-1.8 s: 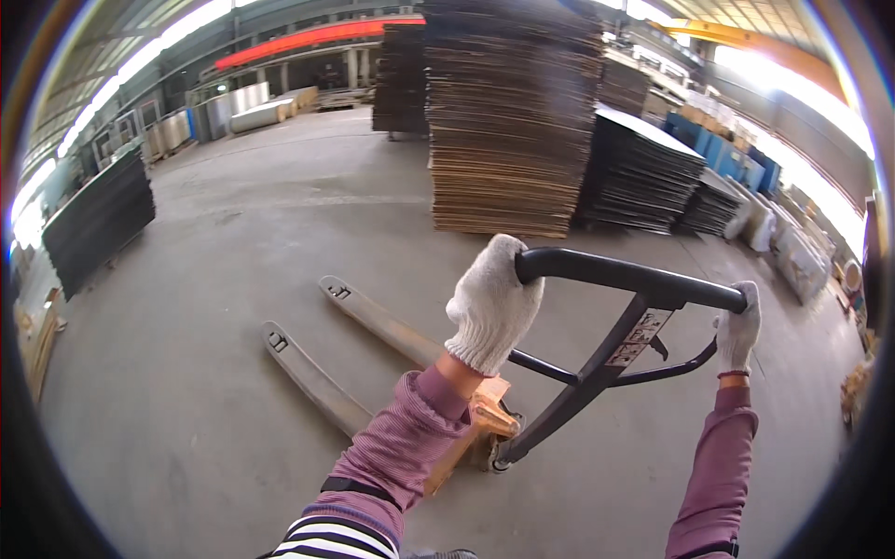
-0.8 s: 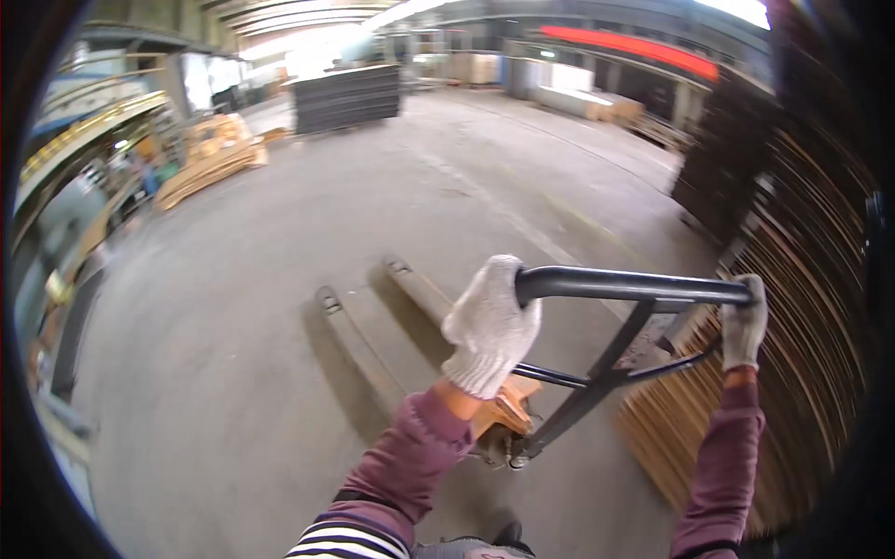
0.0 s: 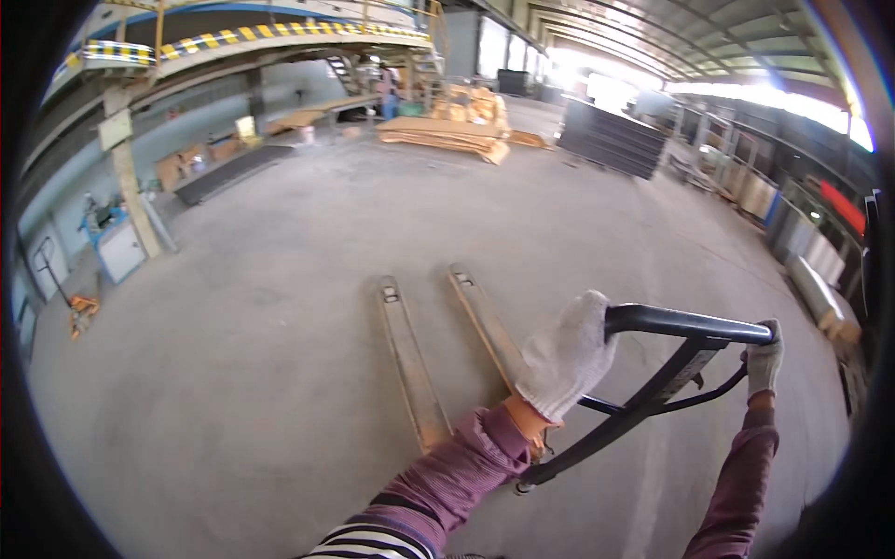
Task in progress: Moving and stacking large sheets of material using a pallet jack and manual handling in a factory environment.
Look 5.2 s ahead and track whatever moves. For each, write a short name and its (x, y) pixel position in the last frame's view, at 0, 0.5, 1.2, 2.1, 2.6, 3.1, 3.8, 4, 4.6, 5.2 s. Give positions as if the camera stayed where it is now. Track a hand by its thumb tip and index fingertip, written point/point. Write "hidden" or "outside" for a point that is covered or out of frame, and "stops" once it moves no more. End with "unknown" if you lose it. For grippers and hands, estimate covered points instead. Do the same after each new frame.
orange pallet jack with black handle: (538, 444) (535, 289) (430, 202) (339, 134) (292, 135) (264, 133) (237, 138) (233, 140) (232, 153) (229, 159)
left hand: (600, 326)/(594, 312) (531, 189)/(525, 179) (449, 140)/(444, 138) (300, 132)/(298, 130) (248, 134)/(246, 134) (243, 129)/(241, 129) (212, 132)/(211, 133) (208, 134)/(206, 135) (237, 177)/(236, 179) (241, 178)/(241, 179)
right hand: (749, 340)/(751, 333) (641, 200)/(643, 201) (510, 137)/(508, 134) (337, 116)/(337, 113) (296, 116)/(296, 113) (275, 117)/(275, 115) (241, 121)/(242, 120) (235, 122)/(237, 120) (266, 162)/(265, 163) (265, 165)/(266, 167)

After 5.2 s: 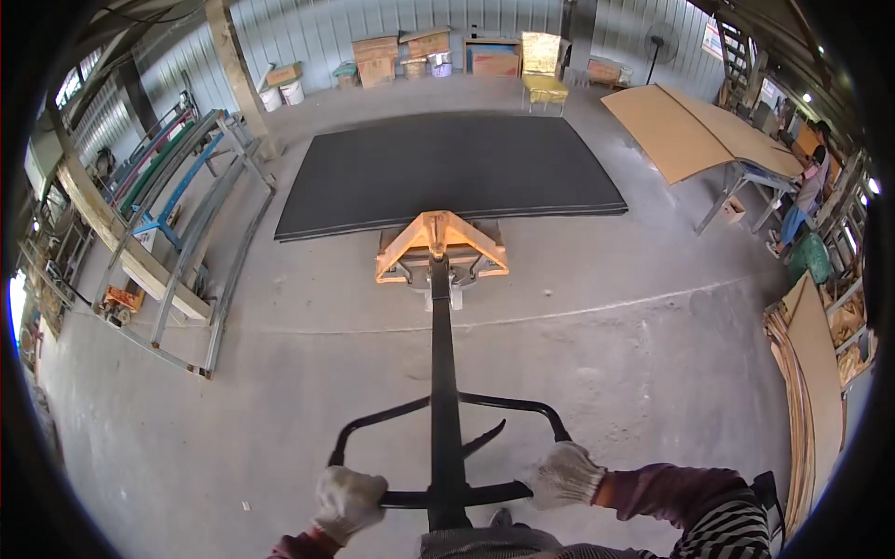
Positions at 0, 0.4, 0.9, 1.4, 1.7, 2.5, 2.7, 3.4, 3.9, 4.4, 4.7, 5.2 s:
orange pallet jack with black handle: (439, 257) (440, 256) (447, 258) (437, 260) (442, 254) (448, 254) (464, 248) (445, 250) (457, 251) (450, 250) stops
left hand: (389, 505)/(389, 501) (403, 512)/(403, 513) (395, 515)/(395, 514) (401, 516)/(399, 517) (414, 516)/(413, 516) (410, 512)/(406, 513) (420, 516)/(419, 515) (403, 512)/(401, 509) (413, 515)/(413, 515) (396, 512)/(396, 511) (410, 515)/(410, 515) (399, 514)/(404, 510)
right hand: (526, 494)/(527, 493) (518, 511)/(519, 499) (512, 516)/(509, 505) (492, 518)/(499, 514) (510, 512)/(515, 508) (504, 519)/(502, 510) (499, 521)/(502, 515) (510, 521)/(514, 513) (501, 522)/(506, 517) (506, 522)/(509, 511) (500, 521)/(505, 515) (514, 516)/(520, 510)

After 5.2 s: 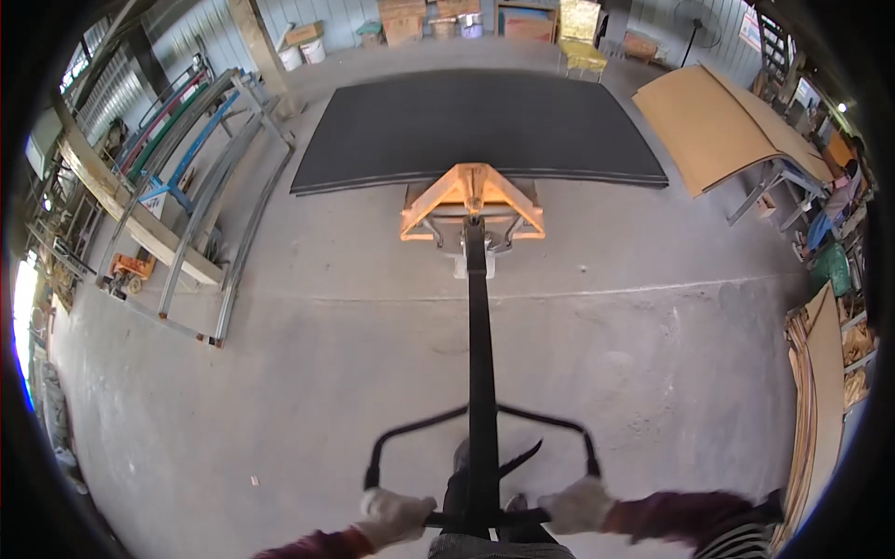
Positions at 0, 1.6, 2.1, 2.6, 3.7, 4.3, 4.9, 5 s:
orange pallet jack with black handle: (474, 221) (473, 221) (494, 203) (525, 183) stops
large tan and black sheet: (713, 129) (713, 129) (713, 129) (713, 129) (721, 112) (726, 117) (715, 115) (713, 112)
left hand: (421, 514)/(427, 509) (423, 517)/(421, 518) (280, 275)/(282, 253) (408, 80)/(387, 73) (647, 62)/(643, 59) (690, 80)/(690, 82) (671, 76)/(673, 80) (672, 76)/(675, 80)
right hand: (544, 519)/(550, 511) (547, 517)/(549, 514) (616, 301)/(611, 241) (750, 216)/(746, 214) (726, 120)/(726, 124) (709, 109)/(715, 118) (667, 72)/(668, 80) (667, 71)/(668, 79)

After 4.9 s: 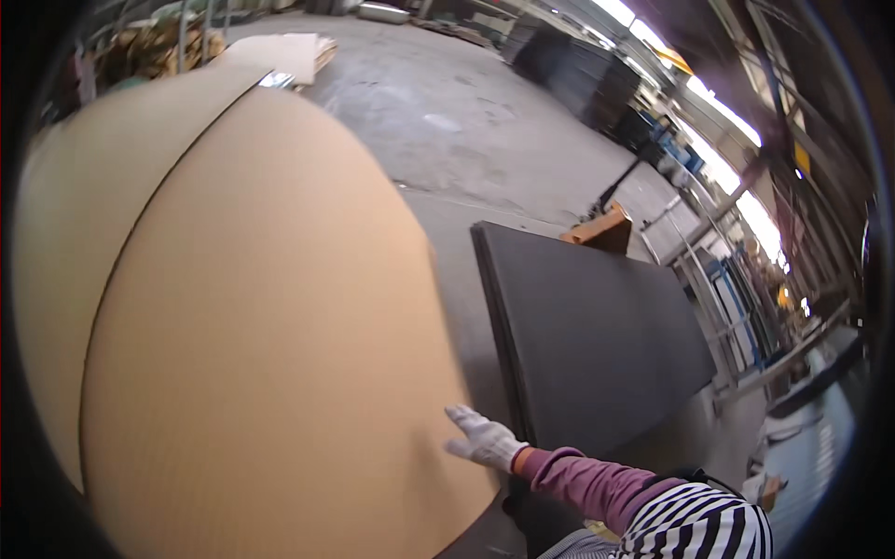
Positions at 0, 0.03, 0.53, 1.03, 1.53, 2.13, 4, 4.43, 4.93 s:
large tan and black sheet: (273, 342) (283, 343) (571, 216) (675, 332) (644, 354) (609, 354) (617, 339) stops
large tan and black sheet: (84, 210) (84, 210) (84, 210) (84, 210) (84, 210) (84, 210) (84, 210) (251, 354) (677, 167)
left hand: (350, 522)/(337, 511) (343, 523)/(330, 512) (633, 186)/(619, 154) (640, 411)/(641, 397) (619, 415)/(605, 397) (551, 384)/(540, 384) outside outside (765, 369)/(753, 347)
right hand: (453, 440)/(458, 407) (451, 444)/(457, 411) (670, 436)/(643, 409) (645, 456)/(632, 446) (662, 440)/(656, 446) (646, 439)/(632, 444) (653, 504)/(653, 504) (689, 460)/(683, 456) (717, 485)/(694, 456)

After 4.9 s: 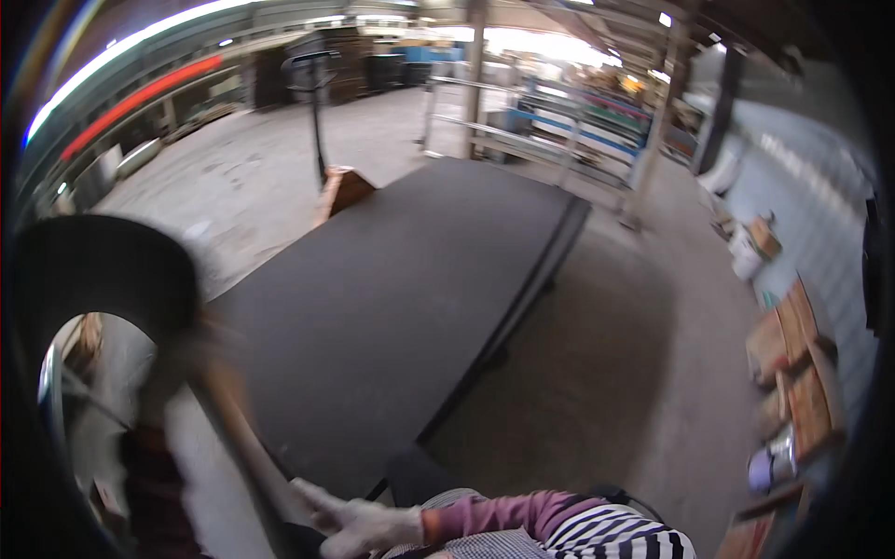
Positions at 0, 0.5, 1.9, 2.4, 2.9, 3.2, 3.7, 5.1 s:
large tan and black sheet: (133, 279) (396, 298) (379, 314) (379, 314) (379, 314) hidden hidden hidden
large tan and black sheet: hidden hidden (115, 483) (149, 506) (380, 172) (450, 260) (360, 339) (404, 279)
left hand: (217, 395)/(220, 366) (205, 506)/(165, 497) outside unknown
right hand: (336, 526)/(319, 484) (403, 478)/(385, 487) (459, 371)/(463, 378) (378, 409)/(380, 406) (352, 478)/(352, 457) (385, 445)/(372, 457) (457, 441)/(448, 447) (486, 363)/(492, 361)

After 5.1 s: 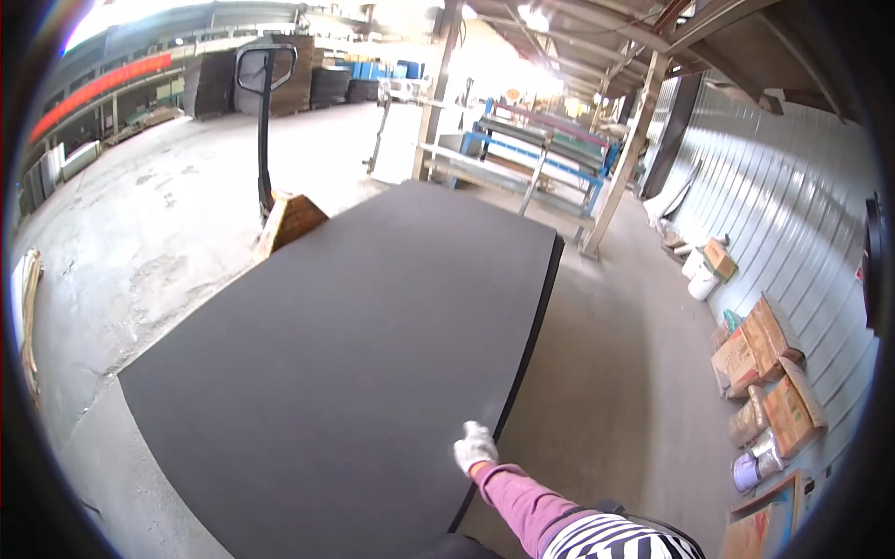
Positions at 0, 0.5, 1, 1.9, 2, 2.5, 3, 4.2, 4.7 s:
large tan and black sheet: (357, 356) (230, 513) (230, 513) (230, 513) (230, 513) (230, 513) hidden hidden hidden
large tan and black sheet: hidden hidden hidden hidden hidden hidden (394, 283) (301, 428) (283, 432)
right hand: (462, 439)/(468, 435) outside outside outside outside outside outside (454, 474)/(452, 478) (458, 470)/(465, 477)

